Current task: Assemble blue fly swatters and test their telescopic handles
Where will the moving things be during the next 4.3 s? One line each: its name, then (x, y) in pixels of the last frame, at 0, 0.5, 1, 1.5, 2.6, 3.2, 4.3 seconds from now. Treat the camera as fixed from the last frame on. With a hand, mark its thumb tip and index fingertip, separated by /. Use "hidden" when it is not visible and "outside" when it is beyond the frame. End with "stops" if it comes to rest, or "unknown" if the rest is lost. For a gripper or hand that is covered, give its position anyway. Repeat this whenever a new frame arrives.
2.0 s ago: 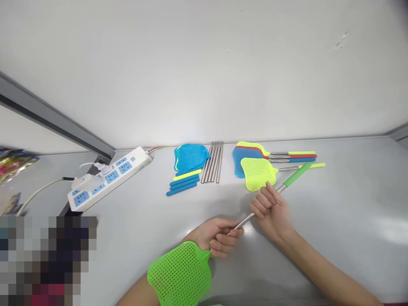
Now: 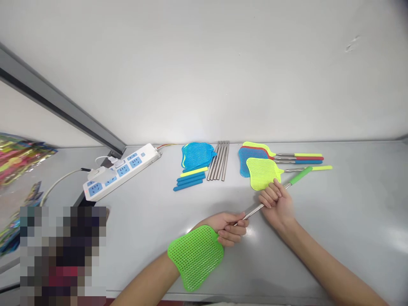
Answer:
green telescopic fly swatter: (244, 218) (245, 221) (245, 224) (242, 222) (239, 224) (238, 226) (245, 235)
left hand: (245, 214)/(239, 224) (245, 216)/(239, 227) (247, 219)/(240, 231) (243, 216)/(239, 229) (244, 215)/(247, 230) (243, 217)/(248, 231) (251, 228)/(244, 243)
right hand: (276, 180)/(281, 197) (279, 184)/(280, 202) (273, 190)/(274, 209) (268, 186)/(272, 204) (264, 184)/(269, 200) (265, 185)/(271, 199) (274, 189)/(280, 208)

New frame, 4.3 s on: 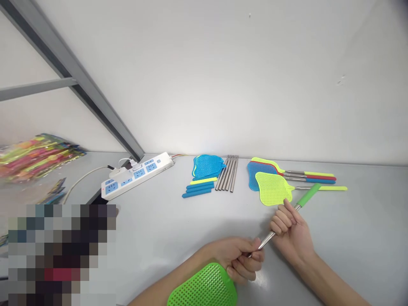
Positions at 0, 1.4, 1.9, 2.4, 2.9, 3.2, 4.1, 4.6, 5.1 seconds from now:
green telescopic fly swatter: (255, 250) (265, 231) (268, 226) (266, 229) (280, 217) (283, 214) (284, 220) (284, 220) (289, 222)
left hand: (261, 241)/(253, 257) (250, 222)/(265, 246) (250, 229)/(234, 238) (251, 229)/(234, 240) (232, 200)/(255, 206) (216, 190)/(242, 202) (240, 212)/(241, 210) (239, 212)/(240, 211) (239, 213)/(239, 213)
right hand: (286, 202)/(293, 224) (298, 204)/(308, 224) (302, 207)/(312, 225) (299, 209)/(309, 228) (311, 205)/(323, 221) (315, 203)/(327, 219) (311, 205)/(319, 221) (311, 207)/(320, 223) (311, 209)/(317, 227)

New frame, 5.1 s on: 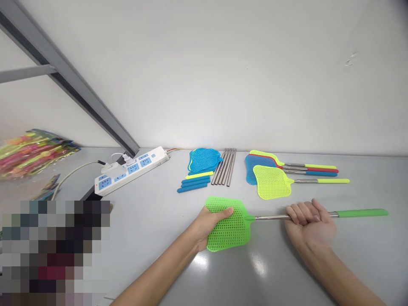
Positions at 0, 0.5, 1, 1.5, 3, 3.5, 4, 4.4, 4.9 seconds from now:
green telescopic fly swatter: (287, 217) (285, 220) (286, 224) (285, 225) (275, 218) (276, 223) (276, 220) (273, 216) (268, 214)
left hand: (234, 209)/(236, 208) (238, 210)/(239, 210) (241, 215)/(243, 214) (246, 217)/(246, 216) (238, 212)/(240, 211) (242, 214)/(243, 213) (241, 212)/(246, 212) (239, 208)/(244, 207) (237, 205)/(240, 204)
right hand: (311, 203)/(317, 222) (303, 206)/(310, 225) (299, 209)/(306, 229) (298, 209)/(304, 230) (314, 197)/(323, 214) (307, 201)/(313, 223) (306, 199)/(315, 219) (303, 198)/(312, 212) (300, 195)/(309, 206)

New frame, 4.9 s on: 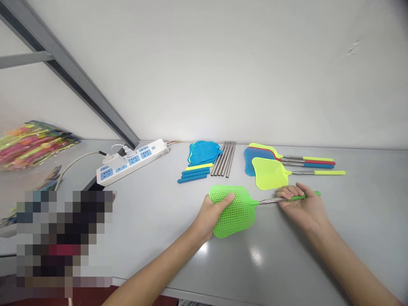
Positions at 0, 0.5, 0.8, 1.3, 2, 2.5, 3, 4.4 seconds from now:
green telescopic fly swatter: (263, 202) (265, 204) (267, 206) (262, 196) (264, 194) (268, 194) (267, 191) (270, 192)
left hand: (234, 194)/(237, 193) (239, 201)/(241, 202) (244, 207)/(246, 210) (238, 205)/(242, 198) (224, 208)/(239, 195) (229, 200)/(236, 189) (235, 197)/(233, 203) (232, 192)/(234, 207)
right hand: (295, 185)/(303, 196) (293, 189)/(303, 198) (294, 189)/(304, 199) (284, 183)/(291, 186) (276, 186)/(279, 185) (280, 188)/(283, 185) (280, 186)/(283, 184) (283, 188)/(287, 186)

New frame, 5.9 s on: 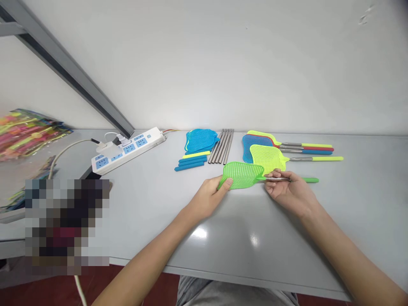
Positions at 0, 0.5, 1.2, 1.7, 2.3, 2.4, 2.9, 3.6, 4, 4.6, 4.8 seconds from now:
left hand: (232, 180)/(226, 195) (232, 181)/(229, 195) (233, 183)/(232, 193) (234, 182)/(231, 193) (234, 183)/(230, 195) (234, 183)/(231, 195) (236, 185)/(233, 195) (237, 186)/(226, 200) (241, 192)/(248, 196) (238, 188)/(244, 194) (238, 189)/(244, 192)
right hand: (279, 174)/(285, 172) (278, 174)/(284, 172) (279, 174)/(284, 172) (279, 174)/(284, 172) (279, 174)/(284, 172) (279, 175)/(284, 172) (279, 175)/(284, 173) (285, 173)/(289, 172) (306, 170)/(318, 181) (308, 174)/(314, 187) (308, 174)/(315, 187)

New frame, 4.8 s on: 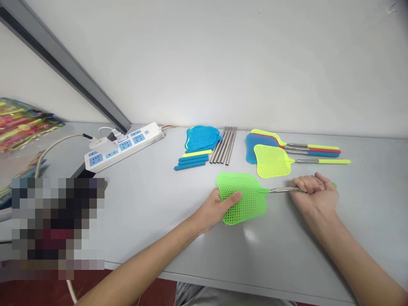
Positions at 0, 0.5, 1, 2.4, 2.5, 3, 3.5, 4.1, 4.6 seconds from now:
green telescopic fly swatter: (273, 190) (272, 188) (268, 191) (290, 163) (290, 163) (285, 161) (286, 171) stops
left hand: (242, 193)/(248, 195) (238, 188)/(246, 186) (234, 183)/(243, 184) (224, 175)/(239, 184) (224, 175)/(239, 184) (223, 175)/(238, 185) (228, 177)/(238, 187) (235, 184)/(236, 170) (234, 167)/(238, 164)
right hand: (315, 178)/(321, 192) (312, 176)/(322, 188) (305, 176)/(316, 188) (295, 162)/(296, 162) (296, 163)/(295, 162) (296, 164)/(288, 159) (267, 175)/(257, 178) stops

